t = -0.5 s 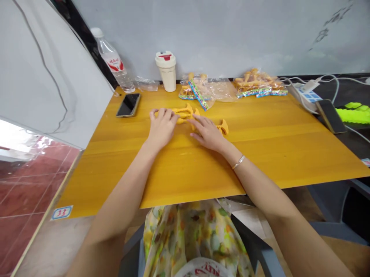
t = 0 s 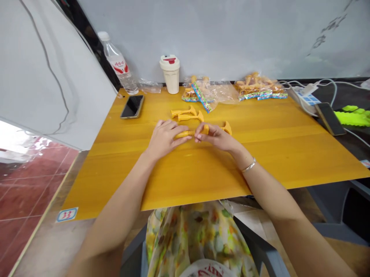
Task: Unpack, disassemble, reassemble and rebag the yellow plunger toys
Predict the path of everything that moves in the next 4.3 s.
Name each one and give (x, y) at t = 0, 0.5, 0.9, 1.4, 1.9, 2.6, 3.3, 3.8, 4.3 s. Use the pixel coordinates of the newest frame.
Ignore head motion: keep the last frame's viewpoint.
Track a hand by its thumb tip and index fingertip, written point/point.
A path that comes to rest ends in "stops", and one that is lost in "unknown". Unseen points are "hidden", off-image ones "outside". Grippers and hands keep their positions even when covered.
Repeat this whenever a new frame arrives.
yellow T-handle corkscrew toy: (200, 131) (197, 130) (197, 134) (200, 138) (189, 129) (222, 118) (215, 123) (215, 121) (213, 123)
yellow plastic sleeve: (182, 134) (179, 134) (175, 136) (177, 137) (165, 128) (158, 121) (171, 129) (172, 125) (172, 129)
yellow plastic sleeve: (165, 134) (165, 134) (165, 134) (165, 134) (165, 134) (165, 134) (165, 134) (165, 134) (159, 146)
left hand: (190, 137)/(188, 131) (186, 133)/(185, 128) (187, 138)/(186, 136) (189, 136)/(189, 136) (174, 122)/(174, 126) (165, 122)/(165, 117) (168, 124)/(169, 123) (170, 123)/(167, 118) (158, 150)/(157, 144)
right hand: (196, 136)/(196, 138) (198, 123)/(190, 128) (194, 141)/(194, 141) (196, 128)/(190, 122) (195, 133)/(189, 134) (222, 114)/(223, 106) (217, 120)/(217, 112) (216, 121)/(215, 112) (214, 118)/(210, 111)

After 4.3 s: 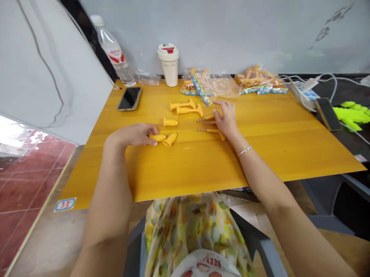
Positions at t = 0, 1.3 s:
yellow plastic sleeve: (157, 138) (169, 129)
left hand: (156, 143)/(156, 137) (168, 119)/(168, 116)
right hand: (213, 111)/(210, 104) (179, 145)/(175, 142)

